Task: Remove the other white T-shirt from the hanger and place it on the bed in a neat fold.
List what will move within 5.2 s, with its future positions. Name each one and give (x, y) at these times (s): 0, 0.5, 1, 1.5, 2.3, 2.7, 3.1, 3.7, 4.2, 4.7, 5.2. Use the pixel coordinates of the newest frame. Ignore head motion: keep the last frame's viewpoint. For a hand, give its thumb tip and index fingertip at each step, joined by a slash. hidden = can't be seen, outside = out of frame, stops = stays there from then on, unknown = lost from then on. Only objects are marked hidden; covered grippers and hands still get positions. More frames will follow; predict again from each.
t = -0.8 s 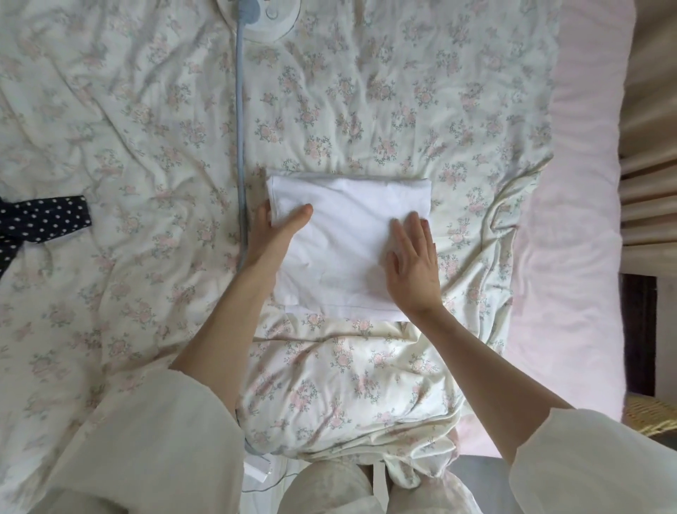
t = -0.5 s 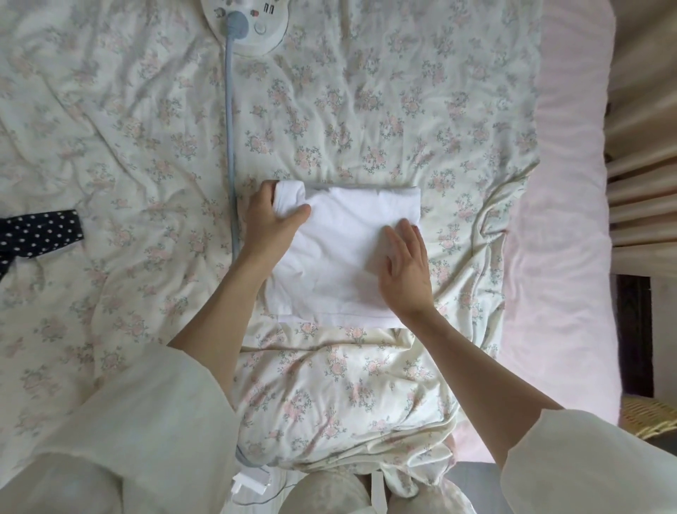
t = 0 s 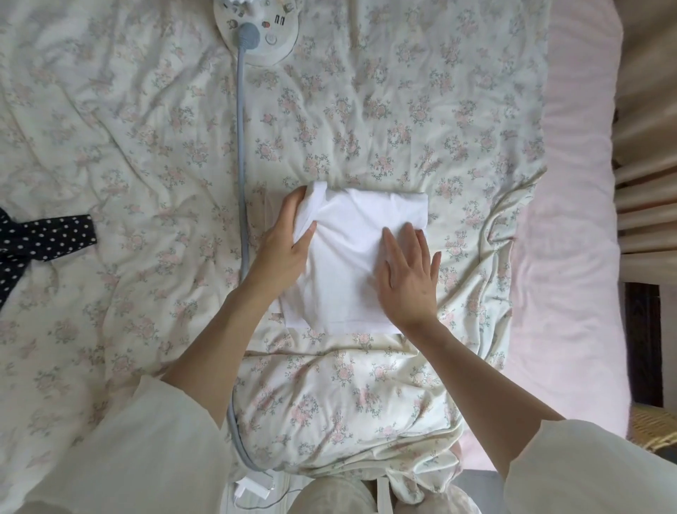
folded white T-shirt: (352, 261) (327, 263) (326, 263) (326, 263) (328, 262) (329, 266) (333, 263) (409, 274) (634, 411) outside (618, 476)
left hand: (312, 218)/(307, 184) (240, 219)/(252, 242) (236, 186)/(234, 196) (259, 245)/(255, 263) (310, 246)/(304, 211) (311, 272)/(285, 237) (308, 245)/(263, 221) (306, 217)/(359, 233) (633, 338)/(583, 342) outside (650, 440)/(627, 426)
right hand: (387, 256)/(387, 228) (353, 271)/(350, 238) (338, 224)/(339, 189) (331, 269)/(333, 231) (348, 258)/(349, 226) (373, 296)/(374, 264) (372, 255)/(378, 247) (500, 284)/(432, 248) outside outside outside/(631, 512)

